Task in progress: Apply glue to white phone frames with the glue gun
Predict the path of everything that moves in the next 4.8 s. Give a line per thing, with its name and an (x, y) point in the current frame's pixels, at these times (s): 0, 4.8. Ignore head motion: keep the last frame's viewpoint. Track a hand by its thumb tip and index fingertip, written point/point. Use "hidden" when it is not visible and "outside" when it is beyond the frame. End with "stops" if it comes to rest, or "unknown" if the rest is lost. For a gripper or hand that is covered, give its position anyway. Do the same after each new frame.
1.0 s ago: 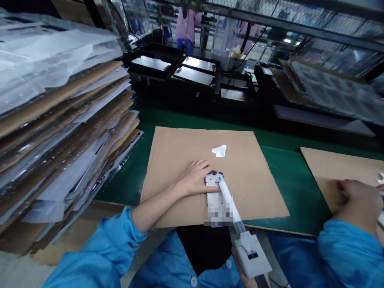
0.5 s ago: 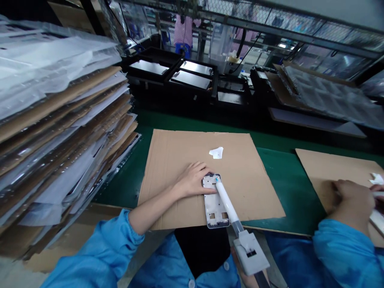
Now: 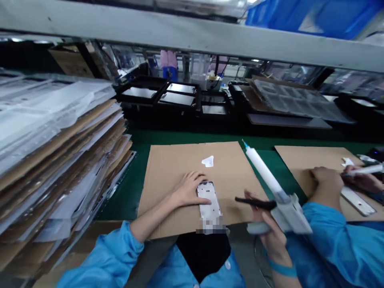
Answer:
white phone frame: (209, 206) (218, 139)
left hand: (211, 206)/(208, 182) (226, 195)/(226, 186)

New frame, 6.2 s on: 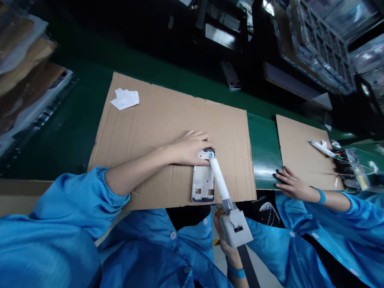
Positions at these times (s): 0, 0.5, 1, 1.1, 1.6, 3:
right hand: (278, 189)/(285, 181) (282, 188)/(274, 187) (282, 188)/(275, 187) (283, 188)/(276, 187) (273, 199)/(274, 181) (261, 200)/(274, 180)

